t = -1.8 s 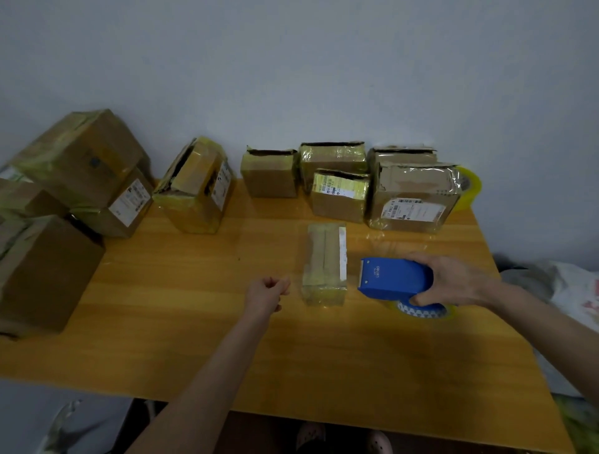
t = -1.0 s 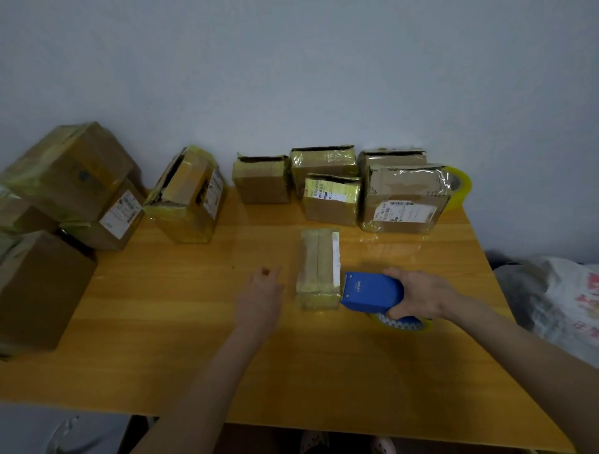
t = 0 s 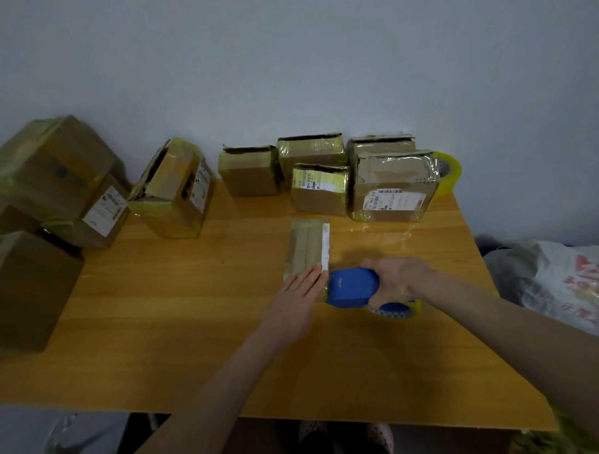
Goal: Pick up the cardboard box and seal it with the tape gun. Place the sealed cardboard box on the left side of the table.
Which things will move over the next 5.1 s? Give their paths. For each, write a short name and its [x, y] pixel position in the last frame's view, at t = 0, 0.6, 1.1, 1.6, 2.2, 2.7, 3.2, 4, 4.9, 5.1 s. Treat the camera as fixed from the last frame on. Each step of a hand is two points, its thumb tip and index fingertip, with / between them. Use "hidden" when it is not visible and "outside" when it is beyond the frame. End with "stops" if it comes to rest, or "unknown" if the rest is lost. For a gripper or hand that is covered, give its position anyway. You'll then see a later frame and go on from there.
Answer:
small cardboard box with white label: [308, 259] [309, 258] [309, 259] [309, 259] [307, 259] [308, 258] [305, 255] [311, 253] [147, 270] [92, 269]
blue tape gun with yellowish tape roll: [370, 291] [386, 295] [403, 261] [401, 273] [407, 270] stops
left hand: [307, 303]/[325, 264] [305, 303]/[326, 265] [312, 307]/[325, 267] [283, 276]/[273, 244] [290, 288]/[287, 271] [304, 296]/[286, 284] [299, 285]/[290, 258] [278, 252]/[282, 260] [119, 294]/[108, 286] [54, 287]/[40, 270]
right hand: [367, 305]/[362, 279] [375, 305]/[370, 280] [391, 251]/[402, 252] [386, 250]/[397, 239] [316, 284]/[325, 272] [310, 292]/[330, 274] [311, 283]/[325, 257] [322, 256]/[339, 251] [124, 308]/[154, 277] [51, 306]/[101, 273]

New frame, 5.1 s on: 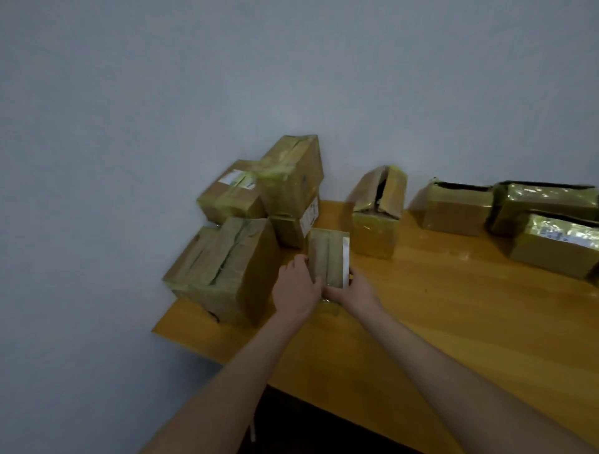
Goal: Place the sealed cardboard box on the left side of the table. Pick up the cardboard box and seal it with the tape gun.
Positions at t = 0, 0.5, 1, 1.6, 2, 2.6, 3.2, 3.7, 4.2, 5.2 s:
small cardboard box with white label: [328, 264] [282, 281] [277, 283] stops
oblong cardboard box with orange tape: [378, 211] [378, 211] [378, 211] [405, 213] [438, 244] [581, 312] [594, 310] outside outside outside
left hand: [318, 271]/[305, 254] [268, 251]/[271, 236] [347, 233]/[329, 219] [402, 204]/[390, 206] [413, 219]/[390, 212] [535, 289]/[503, 286] outside [594, 331]/[580, 279] [592, 330]/[571, 273] [518, 251]/[522, 263]
right hand: [313, 288]/[339, 270] [268, 288]/[281, 284] [367, 245]/[388, 241] [435, 203]/[444, 212] [495, 252]/[497, 232] outside outside outside outside outside

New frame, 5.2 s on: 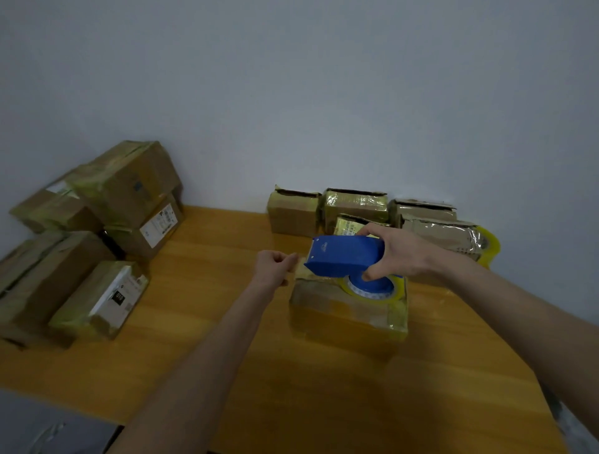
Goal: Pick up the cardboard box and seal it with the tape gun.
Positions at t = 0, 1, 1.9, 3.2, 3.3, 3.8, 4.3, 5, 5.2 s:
blue tape gun with yellowish tape roll: [356, 265] [371, 275] [401, 277] [450, 306] [462, 311] [443, 314] [473, 339] [443, 337] [447, 335]
oblong cardboard box with orange tape: [348, 310] [353, 305] [357, 306] [354, 301] [354, 303] [352, 301] [349, 299] [348, 297] [351, 294]
left hand: [295, 254]/[295, 265] [302, 287]/[299, 260] [335, 317]/[328, 266] [350, 321]/[348, 271] [350, 323]/[348, 273] [401, 340]/[391, 285] [393, 333]/[384, 282] [389, 344]/[397, 294] [407, 336]/[396, 288]
right hand: [362, 276]/[355, 239] [368, 284]/[366, 248] [403, 286]/[395, 251] [458, 314]/[441, 285] [469, 320]/[452, 287] [446, 328]/[435, 285] [485, 360]/[458, 306] [440, 345]/[428, 318] [442, 340]/[430, 315]

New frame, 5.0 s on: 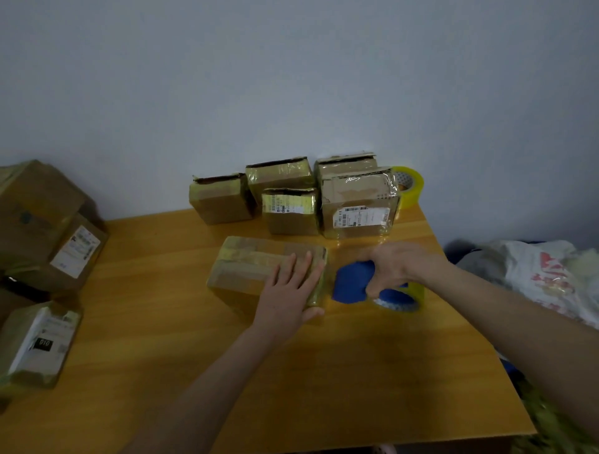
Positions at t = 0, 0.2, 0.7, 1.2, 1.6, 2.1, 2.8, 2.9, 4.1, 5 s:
blue tape gun with yellowish tape roll: [376, 286] [380, 282] [371, 256] [367, 245] [363, 230] [333, 256] [347, 275] [342, 272] [336, 267] [369, 267]
oblong cardboard box with orange tape: [268, 278] [268, 276] [286, 269] [293, 265] [283, 267] [268, 273] stops
left hand: [326, 308]/[320, 260] [334, 298]/[321, 253] [306, 300]/[321, 257] [292, 303]/[305, 262] [307, 280]/[294, 243] [278, 245]/[283, 253] [241, 259]/[242, 269] [241, 256]/[242, 264] [224, 268]/[228, 278] [228, 278]/[235, 290]
right hand: [370, 296]/[358, 272] [372, 290]/[361, 268] [363, 264]/[366, 234] [366, 259]/[369, 234] [372, 252]/[355, 214] [337, 278]/[319, 230] [350, 293]/[344, 266] [344, 283]/[338, 257] [343, 279]/[330, 254] [376, 282]/[351, 244]

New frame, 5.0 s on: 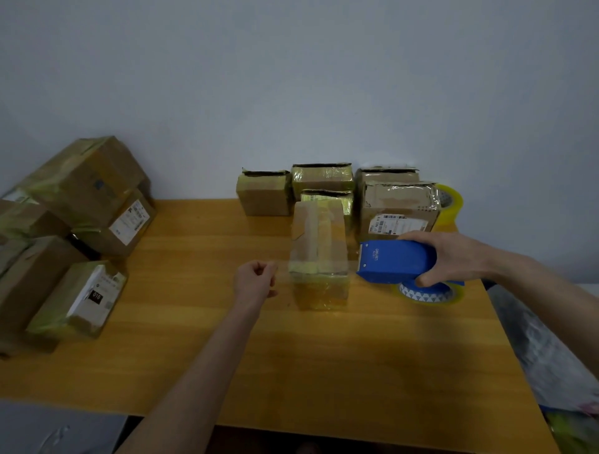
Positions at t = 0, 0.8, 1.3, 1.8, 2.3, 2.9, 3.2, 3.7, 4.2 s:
blue tape gun with yellowish tape roll: [408, 268] [389, 278] [352, 288] [348, 282] [346, 289] [349, 282] [360, 268] [364, 283] [363, 277]
oblong cardboard box with orange tape: [319, 255] [319, 255] [286, 249] [276, 250] [277, 249] [273, 251] [275, 250] [275, 252] [299, 253]
left hand: [271, 260]/[275, 272] [278, 265]/[276, 258] [258, 267]/[256, 250] [288, 291]/[293, 260] [286, 294]/[296, 260] [283, 293]/[292, 258] [266, 260]/[263, 240] [248, 254]/[237, 243] [279, 269]/[266, 252]
right hand: [414, 283]/[392, 244] [398, 300]/[377, 263] [358, 305]/[343, 270] [353, 299]/[336, 255] [342, 303]/[325, 270] [335, 291]/[334, 265] [354, 258]/[362, 256] [357, 256]/[366, 254] [311, 267]/[320, 258]

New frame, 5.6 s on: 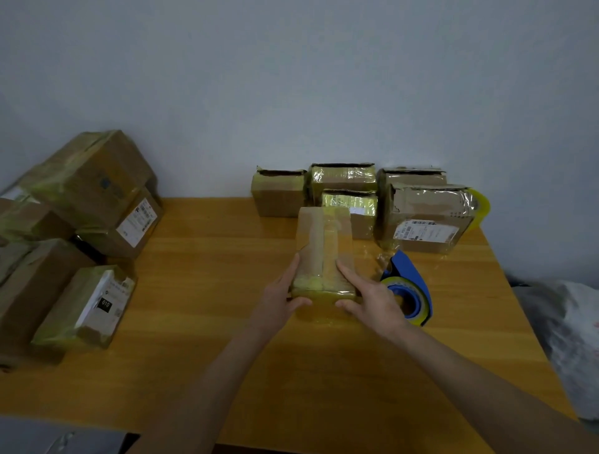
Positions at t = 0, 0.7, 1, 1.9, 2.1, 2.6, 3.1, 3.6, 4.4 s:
blue tape gun with yellowish tape roll: [406, 290] [406, 290] [406, 290] [406, 290] [407, 295] [415, 281] [414, 242] [394, 258] [407, 272]
left hand: [310, 301]/[294, 252] [310, 298]/[295, 243] [284, 264]/[293, 229] [330, 262]/[317, 237] [355, 298]/[344, 253] [327, 297]/[342, 259] [329, 216]/[333, 242] [320, 234]/[326, 261] [307, 249]/[307, 257]
right hand: [334, 302]/[341, 255] [338, 285]/[337, 272] [336, 277]/[353, 222] [355, 258]/[366, 254] [402, 296]/[421, 284] [417, 291]/[419, 286] [398, 249]/[395, 216] [383, 264]/[377, 225] [394, 282]/[377, 240]

